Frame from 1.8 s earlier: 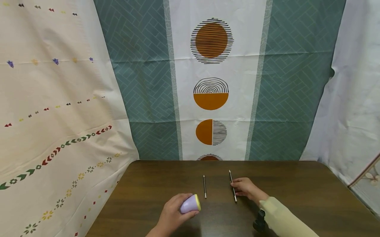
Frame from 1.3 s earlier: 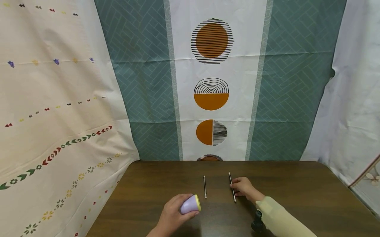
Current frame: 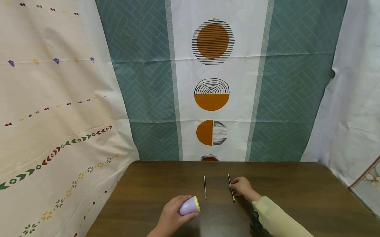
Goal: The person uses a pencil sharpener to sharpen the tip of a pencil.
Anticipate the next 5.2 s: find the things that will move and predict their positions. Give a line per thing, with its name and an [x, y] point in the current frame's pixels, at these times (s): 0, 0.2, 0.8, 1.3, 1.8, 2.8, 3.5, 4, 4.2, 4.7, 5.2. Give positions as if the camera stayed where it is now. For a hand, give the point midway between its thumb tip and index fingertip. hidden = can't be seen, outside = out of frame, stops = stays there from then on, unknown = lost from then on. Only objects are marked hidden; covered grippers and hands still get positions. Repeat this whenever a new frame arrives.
black pencil with white eraser: [205, 188] [205, 188] [205, 188] [205, 188] [205, 188] [205, 188] [205, 188] [205, 187] [205, 187] [207, 185] [212, 184]
right hand: [229, 186] [228, 186] [228, 186] [229, 186] [222, 183] [205, 189] [202, 190] [203, 191] [205, 190] [206, 188] [210, 186]

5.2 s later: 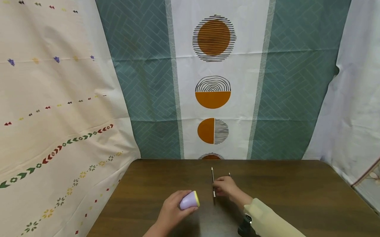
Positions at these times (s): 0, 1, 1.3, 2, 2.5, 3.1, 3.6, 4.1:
purple pencil sharpener with yellow lid: [189, 201] [191, 201] [193, 203] [200, 208] [205, 210] [204, 203] [212, 208] [207, 204]
black pencil with white eraser: [213, 182] [221, 200] [219, 203] [222, 206] [225, 208] [226, 199] [233, 205] [228, 198]
left hand: [192, 202] [194, 202] [197, 204] [204, 209] [210, 211] [210, 202] [217, 211] [211, 201]
right hand: [212, 185] [220, 204] [218, 204] [215, 208] [215, 212] [217, 202] [221, 214] [219, 201]

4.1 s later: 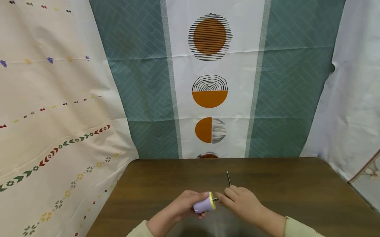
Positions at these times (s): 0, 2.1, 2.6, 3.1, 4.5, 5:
purple pencil sharpener with yellow lid: [204, 203] [207, 214] [209, 217] [204, 210] hidden [207, 208]
black pencil with white eraser: [224, 198] [227, 208] [230, 214] [225, 206] hidden [228, 203]
left hand: [209, 201] [212, 210] [217, 220] [210, 210] unknown
right hand: [216, 201] [217, 211] [219, 224] [214, 211] unknown

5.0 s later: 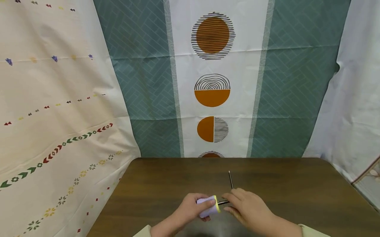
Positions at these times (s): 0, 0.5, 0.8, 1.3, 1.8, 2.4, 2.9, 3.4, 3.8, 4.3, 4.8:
purple pencil sharpener with yellow lid: [208, 207] [210, 208] [211, 207] [211, 208] [211, 210] [184, 196] [183, 196] [182, 198] [184, 200] [189, 204] [192, 206]
black pencil with white eraser: [229, 201] [232, 207] [232, 207] [232, 209] [232, 210] [248, 201] [251, 199] [253, 201] [250, 200] [243, 203] [236, 203]
left hand: [214, 205] [216, 209] [216, 208] [216, 210] [216, 211] [191, 196] [189, 196] [187, 197] [189, 200] [194, 204] [197, 206]
right hand: [220, 204] [223, 210] [221, 210] [222, 212] [222, 213] [243, 204] [246, 203] [248, 205] [245, 203] [238, 205] [232, 203]

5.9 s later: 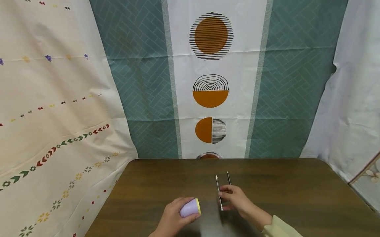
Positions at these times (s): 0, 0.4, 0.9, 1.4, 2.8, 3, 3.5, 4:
black pencil with white eraser: [219, 193] [216, 189] [211, 186] [210, 186] [210, 187] stops
right hand: [217, 192] [214, 188] [209, 185] [208, 185] [208, 187] stops

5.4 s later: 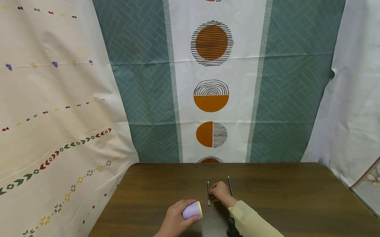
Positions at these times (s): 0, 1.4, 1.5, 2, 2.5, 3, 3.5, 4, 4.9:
purple pencil sharpener with yellow lid: [193, 211] [188, 206] [188, 206] [187, 205] [187, 203] [186, 200] [185, 195] [185, 190] [186, 182]
left hand: [198, 211] [193, 204] [193, 204] [192, 203] [192, 202] [191, 199] [189, 194] [189, 189] [189, 182]
right hand: [208, 194] [208, 201] [207, 204] [207, 209] stops

